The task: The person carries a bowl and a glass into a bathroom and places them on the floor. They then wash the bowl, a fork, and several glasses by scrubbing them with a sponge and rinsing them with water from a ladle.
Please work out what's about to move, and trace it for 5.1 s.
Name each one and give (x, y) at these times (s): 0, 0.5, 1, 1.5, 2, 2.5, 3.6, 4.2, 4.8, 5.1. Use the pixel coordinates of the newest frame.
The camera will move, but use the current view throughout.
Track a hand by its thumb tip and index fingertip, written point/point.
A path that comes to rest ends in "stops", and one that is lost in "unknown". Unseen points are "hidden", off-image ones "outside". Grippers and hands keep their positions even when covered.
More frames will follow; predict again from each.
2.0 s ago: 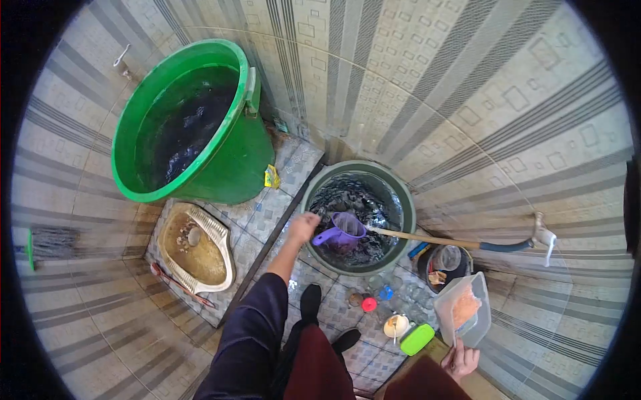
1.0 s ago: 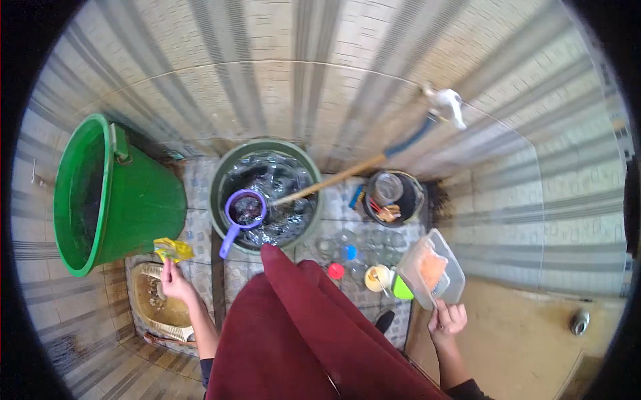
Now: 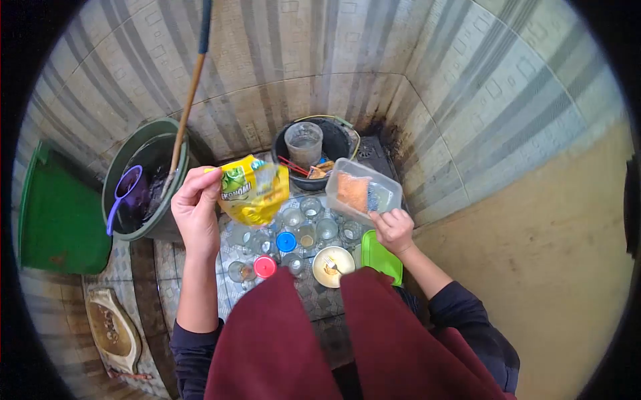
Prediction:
yellow dish soap pouch: (252, 190) (343, 212) (267, 272) (266, 313) (265, 305) (255, 293) (276, 308) (285, 305) (282, 304) (288, 302)
clear plastic tub: (364, 193) (377, 262) (312, 297) (302, 306) (301, 300) (281, 300) (303, 288) stops
orange sponge: (352, 191) (370, 263) (310, 300) (299, 308) (293, 307) hidden hidden hidden hidden hidden
steel wool scourer: (378, 198) (387, 264) (321, 291) (307, 295) hidden hidden (302, 289) stops
left hand: (217, 183)/(217, 174) (312, 195)/(315, 187) (239, 261)/(239, 250) (250, 302)/(253, 297) (252, 298)/(254, 294) (237, 285)/(239, 281) (268, 295)/(262, 290) (286, 305)/(280, 299) (282, 306)/(279, 297) (287, 301)/(285, 296)
right hand: (379, 220)/(375, 214) (392, 284)/(386, 277) (338, 305)/(332, 303) (325, 303)/(321, 298) (298, 313)/(287, 309) (267, 309)/(266, 304) (283, 311)/(282, 311) (290, 309)/(288, 308) (286, 305)/(283, 301) (287, 299)/(285, 298)

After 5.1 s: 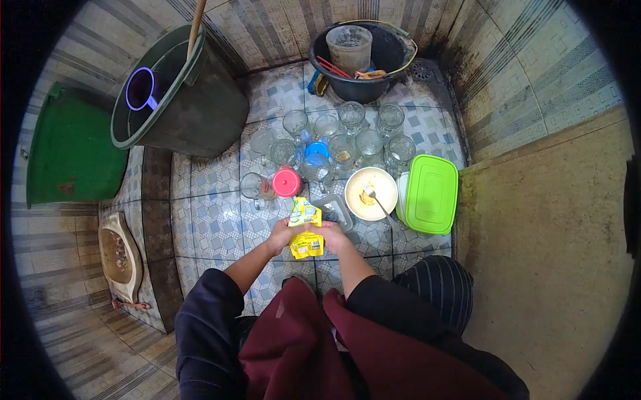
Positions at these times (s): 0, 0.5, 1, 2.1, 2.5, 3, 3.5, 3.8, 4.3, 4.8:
yellow dish soap pouch: (306, 229) (304, 236) (300, 248) (289, 201) (335, 211) (351, 228) (342, 223) (342, 219) (334, 205) (339, 209)
clear plastic tub: (332, 215) (332, 215) (332, 215) (338, 234) (384, 241) (420, 232) (425, 216) (431, 220) stops
orange sponge: hidden hidden (312, 219) (328, 235) (378, 237) (413, 232) (413, 218) (412, 222) (411, 227) (414, 222)
steel wool scourer: (330, 215) (330, 215) (330, 215) (344, 228) (394, 231) (410, 218) (426, 205) (430, 210) (437, 216) (437, 216)
left hand: (307, 228)/(306, 223) (303, 229)/(304, 228) (300, 243)/(302, 239) (287, 205)/(287, 189) (331, 216)/(332, 207) (347, 234)/(338, 231) (341, 230)/(338, 226) (338, 224)/(340, 217) (321, 204)/(328, 198) (330, 210)/(333, 206)
right hand: (308, 226)/(306, 225) (307, 223)/(305, 222) (300, 229)/(295, 230) (354, 246)/(352, 240) (390, 258)/(394, 247) (423, 236)/(429, 214) (414, 219)/(420, 211) (412, 210)/(417, 208) (414, 225)/(419, 214) (409, 220)/(416, 218)

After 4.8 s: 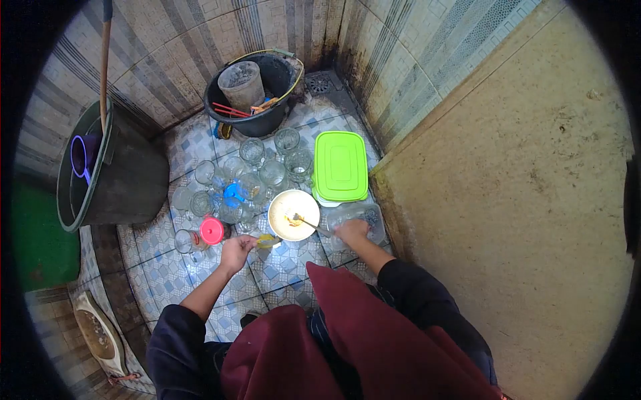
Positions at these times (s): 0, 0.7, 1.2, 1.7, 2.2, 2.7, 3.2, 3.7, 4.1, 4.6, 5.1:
yellow dish soap pouch: (265, 242) (317, 236) (322, 238) stops
orange sponge: (342, 232) (340, 230) (348, 237) (350, 237) (352, 225) (291, 121) (188, 152) (187, 170) (191, 149) (189, 136) (183, 138)
clear glass mug: (231, 211) (231, 211) (231, 211) (231, 211) (246, 221) (242, 181) (186, 165) (181, 178) (175, 190) (198, 181) (184, 193)
left hand: (254, 246)/(256, 241) (301, 257)/(301, 239) (253, 241)/(246, 234) (250, 226)/(253, 227) (242, 217)/(234, 223) (232, 179)/(230, 167) (190, 177)/(179, 165) (189, 203)/(190, 205) (176, 197)/(154, 202) (159, 182)/(168, 193) (173, 178)/(189, 180)
right hand: (335, 232)/(342, 228) (338, 229)/(343, 223) (348, 232)/(351, 231) (345, 234)/(352, 224) (347, 223)/(362, 225) (294, 130)/(297, 102) (180, 175)/(177, 158) (185, 180)/(170, 166) (191, 149)/(192, 145) (176, 149)/(182, 138) (167, 144)/(169, 138)

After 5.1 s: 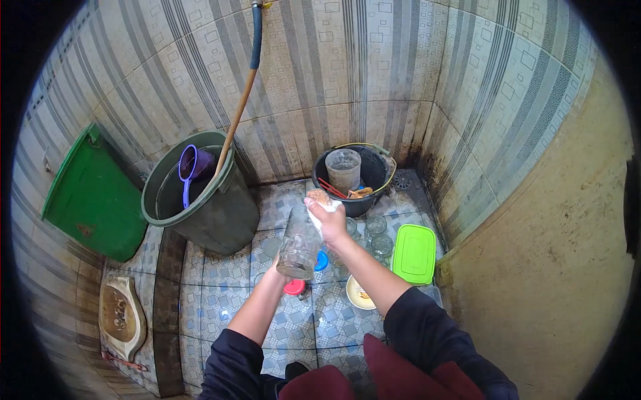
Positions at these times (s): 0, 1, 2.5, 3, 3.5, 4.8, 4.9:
orange sponge: (319, 202) (312, 218) (335, 259) (333, 239) (340, 241) (324, 217) (324, 211)
clear glass mug: (301, 243) (280, 234) (327, 299) stops
clear glass mug with residue: (340, 257) (340, 257) (340, 257) (340, 257) (332, 272) (316, 209) (312, 207)
left hand: (296, 228)/(309, 234) (271, 226)/(279, 218) (332, 309)/(320, 288) (335, 279)/(326, 272) (325, 262)/(323, 264) (319, 232)/(305, 221) (318, 231)/(303, 221)
right hand: (307, 202)/(306, 197) (303, 209)/(307, 209) (323, 251)/(325, 256) (324, 228)/(323, 233) (331, 232)/(331, 235) (329, 215)/(322, 210) (332, 211)/(326, 202)

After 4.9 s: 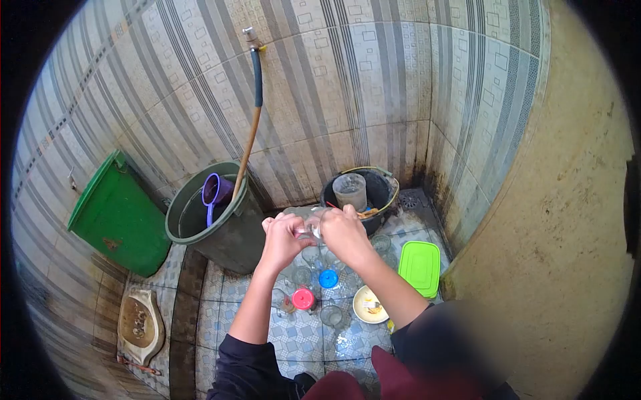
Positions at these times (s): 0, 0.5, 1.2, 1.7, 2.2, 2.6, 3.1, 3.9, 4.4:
orange sponge: (317, 228) (317, 231) (320, 211) (321, 226) (337, 227) (328, 242) (334, 259) (352, 270) (352, 271)
clear glass mug with residue: (306, 225) (308, 234) (298, 233) (314, 242) (313, 253) (308, 247) (301, 247) (336, 278) (339, 285)
left hand: (312, 245)/(297, 236) (317, 255)/(312, 252) (298, 235)/(276, 240) (290, 226)/(294, 240) (319, 241)/(326, 236) (301, 232)/(310, 232) (287, 233)/(286, 234) (341, 289)/(330, 271) (341, 294)/(337, 277)
right hand: (323, 228)/(319, 220) (317, 225)/(306, 223) (326, 213)/(332, 209) (316, 215)/(323, 217) (326, 210)/(323, 213) (319, 223)/(316, 219) (332, 240)/(330, 245) (338, 260)/(350, 266) (338, 261)/(342, 268)

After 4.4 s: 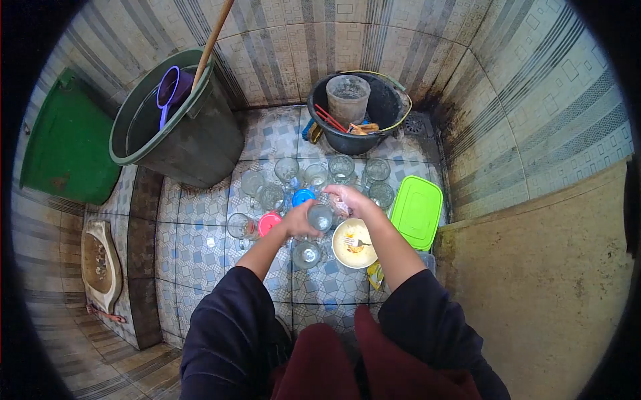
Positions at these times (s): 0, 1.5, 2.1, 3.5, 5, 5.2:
orange sponge: (340, 205) (336, 200) (317, 140) (396, 271) (429, 238) (446, 188)
round blue lid: (303, 199) (303, 189) (308, 170) (320, 218) hidden (319, 222)
clear glass mug: hidden hidden (305, 210) (305, 210) (407, 157) (435, 131)
left hand: (321, 230)/(317, 205) (290, 185)/(291, 184) (311, 141)/(333, 141) (322, 235)/(335, 221) (423, 174)/(415, 176) (420, 152)/(416, 155)
right hand: (323, 189)/(328, 198) (322, 174)/(331, 190) (313, 127)/(321, 142) (396, 274)/(402, 270) (432, 235)/(445, 219) (449, 189)/(460, 174)

